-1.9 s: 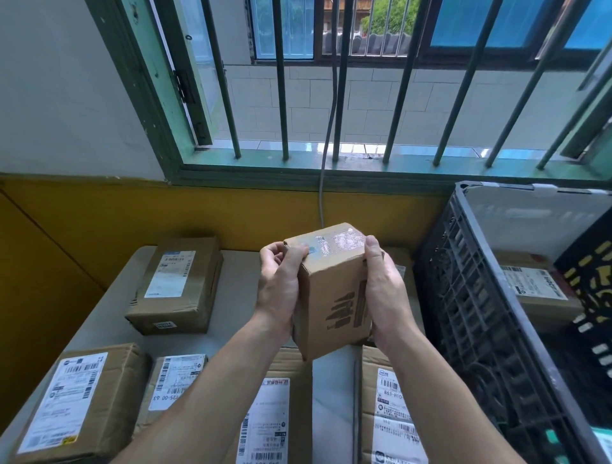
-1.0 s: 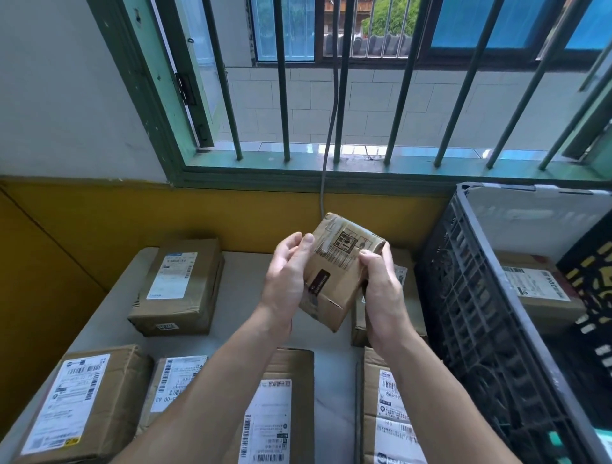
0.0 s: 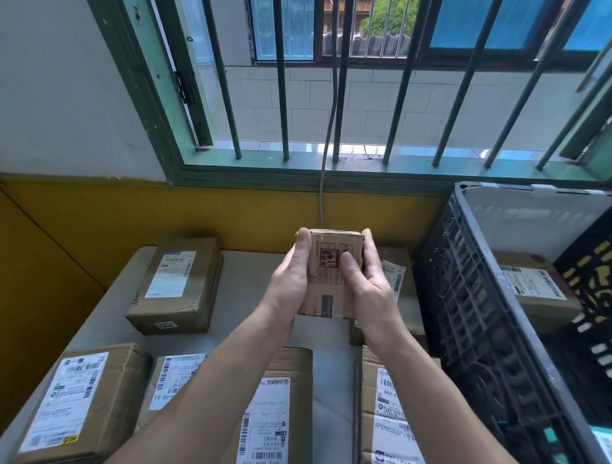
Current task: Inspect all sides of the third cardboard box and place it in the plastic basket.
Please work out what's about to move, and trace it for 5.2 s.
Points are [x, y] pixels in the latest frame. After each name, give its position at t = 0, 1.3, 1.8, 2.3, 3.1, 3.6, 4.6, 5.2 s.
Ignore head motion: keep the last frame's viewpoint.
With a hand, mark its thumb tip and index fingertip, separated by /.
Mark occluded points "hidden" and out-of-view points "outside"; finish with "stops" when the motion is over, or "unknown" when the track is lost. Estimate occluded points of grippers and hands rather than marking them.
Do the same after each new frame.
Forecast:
small taped cardboard box with black printing and red-marked label: [331, 273] [334, 266] [333, 260] [333, 257] [329, 278] [329, 277] [330, 266] [333, 256]
left hand: [304, 232]/[329, 239] [320, 255]/[330, 242] [325, 252]/[318, 240] [324, 244]/[310, 235] [313, 244]/[307, 236] [317, 240]/[314, 235] [311, 242]/[317, 232] [321, 246]/[316, 231]
right hand: [343, 256]/[365, 226] [345, 257]/[340, 240] [338, 255]/[335, 241] [341, 251]/[335, 242] [338, 249]/[338, 235] [336, 253]/[340, 238] stops

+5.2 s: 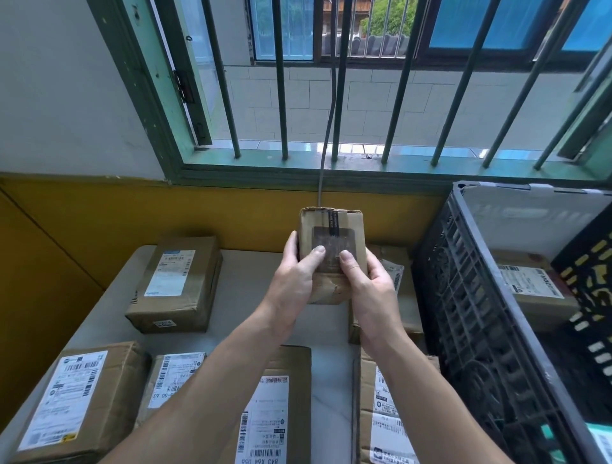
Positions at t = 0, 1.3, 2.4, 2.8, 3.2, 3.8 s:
small taped cardboard box with black printing and red-marked label: [332, 255] [329, 256] [329, 256] [329, 275] [336, 284] [335, 254]
left hand: [320, 245]/[315, 230] [318, 239]/[304, 222] [328, 259]/[314, 233] [327, 288]/[324, 244] [327, 310]/[332, 264] [307, 265]/[285, 239]
right hand: [340, 253]/[338, 241] [342, 241]/[337, 235] [363, 253]/[362, 241] [364, 232]/[378, 225] [363, 245]/[371, 243] [378, 265]/[387, 246]

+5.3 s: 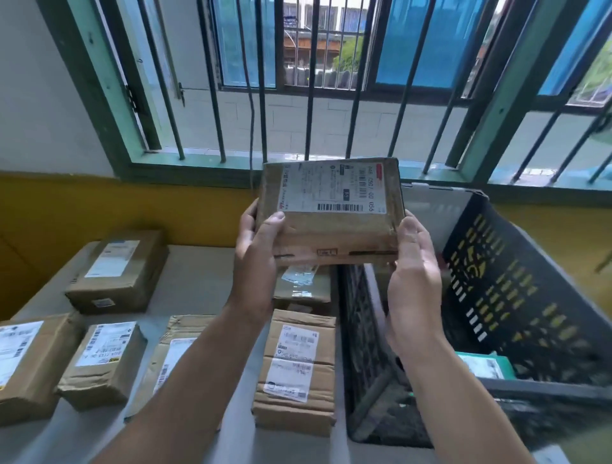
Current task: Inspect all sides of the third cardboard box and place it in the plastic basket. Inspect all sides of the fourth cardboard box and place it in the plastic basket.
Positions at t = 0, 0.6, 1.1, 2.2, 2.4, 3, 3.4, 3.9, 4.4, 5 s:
small taped cardboard box with black printing and red-marked label: [331, 210] [471, 224] [449, 269] [437, 314] stops
larger cardboard box with blue-topped label and 070074 sticker: [119, 270] [119, 270] [119, 270] [119, 270] [119, 270] [119, 270] [119, 270] [119, 270] [119, 270] [134, 270]
left hand: [282, 216]/[274, 198] [434, 217]/[414, 204] [426, 261]/[400, 256] [410, 321]/[394, 314] [409, 319]/[393, 311] [426, 286]/[424, 286] [435, 247]/[444, 245] [287, 220]/[295, 218] [138, 247]/[144, 241] [86, 266]/[67, 267]
right hand: [407, 219]/[399, 206] [530, 217]/[515, 221] [478, 261]/[481, 269] [470, 327]/[475, 326] [470, 329]/[470, 328] [456, 291]/[454, 290] [435, 253]/[429, 253] [296, 221]/[291, 219] [164, 257]/[162, 255] [126, 273]/[141, 265]

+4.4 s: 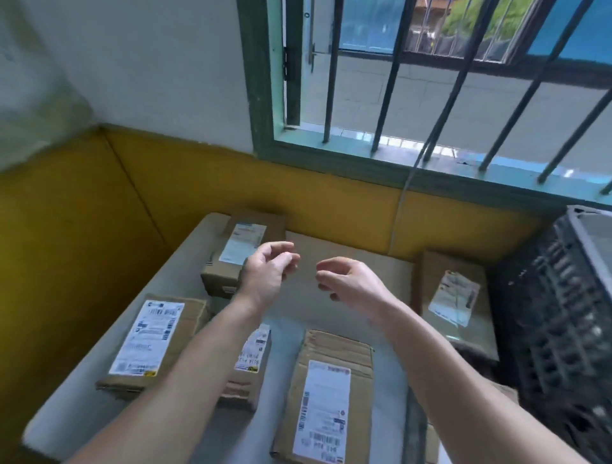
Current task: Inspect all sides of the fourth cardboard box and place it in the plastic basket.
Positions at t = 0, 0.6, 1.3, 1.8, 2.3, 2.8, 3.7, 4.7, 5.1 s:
larger cardboard box with blue-topped label and 070074 sticker: [243, 251] [248, 256] [262, 255] [331, 256] [404, 256] [417, 262] [414, 283] [411, 274] [411, 264]
left hand: [287, 255]/[296, 250] [218, 254]/[198, 249] [223, 248]/[222, 246] [303, 262]/[291, 263] [405, 250]/[370, 252] [418, 264]/[402, 256] [413, 245]/[412, 244] [409, 211]/[421, 231] [409, 190]/[413, 215]
right hand: [315, 273]/[311, 269] [259, 273]/[269, 263] [274, 268]/[269, 254] [359, 282]/[366, 266] [446, 295]/[459, 275] [481, 278]/[468, 262] [477, 256]/[462, 246] [481, 245]/[475, 230] [479, 242]/[476, 225]

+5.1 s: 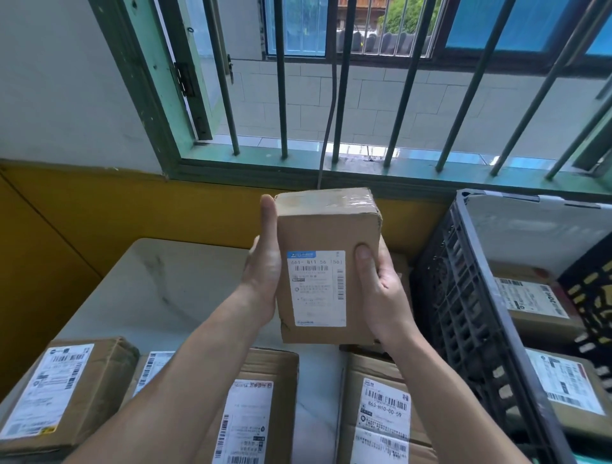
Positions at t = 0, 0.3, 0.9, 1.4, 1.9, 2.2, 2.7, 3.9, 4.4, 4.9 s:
larger cardboard box with blue-topped label and 070074 sticker: [328, 266] [328, 268] [328, 263] [327, 254] [322, 255] [332, 257] [339, 269] [337, 259] stops
left hand: [272, 202]/[304, 221] [278, 213]/[312, 230] [293, 217]/[311, 219] [305, 229]/[291, 223] [300, 242]/[303, 227] [313, 252]/[288, 217] [315, 248]/[297, 225] [316, 262]/[306, 238] [315, 255]/[303, 243] [322, 242]/[301, 235]
right hand: [358, 241]/[368, 222] [383, 227]/[357, 220] [378, 240]/[348, 240] [362, 238]/[347, 228] [355, 246]/[349, 228] [359, 240]/[355, 228] [382, 240]/[365, 233] [361, 267]/[371, 246] [354, 273]/[371, 251] [359, 265]/[367, 254]

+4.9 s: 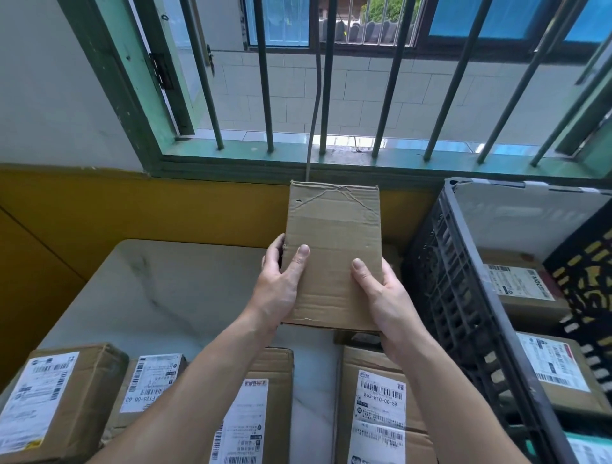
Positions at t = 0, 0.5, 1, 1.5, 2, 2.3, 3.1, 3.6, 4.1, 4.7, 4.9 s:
larger cardboard box with blue-topped label and 070074 sticker: [333, 255] [329, 262] [328, 272] [328, 282] [330, 293] [330, 291] [326, 284] [325, 264] [318, 264] [336, 256] [335, 255]
left hand: [312, 236]/[291, 230] [307, 238]/[287, 225] [299, 239]/[292, 241] [296, 223]/[291, 237] [292, 220]/[294, 234] [297, 219]/[292, 221] [273, 214]/[298, 213] [285, 221]/[276, 204] [285, 237]/[281, 223] [305, 235]/[299, 218] [308, 250]/[305, 230]
right hand: [351, 258]/[358, 247] [342, 263]/[369, 241] [349, 256]/[372, 237] [351, 254]/[375, 233] [363, 250]/[373, 233] [361, 244]/[377, 225] [358, 243]/[372, 219] [370, 252]/[364, 219] [350, 240]/[369, 230] [355, 238]/[375, 222] [340, 242]/[379, 216]

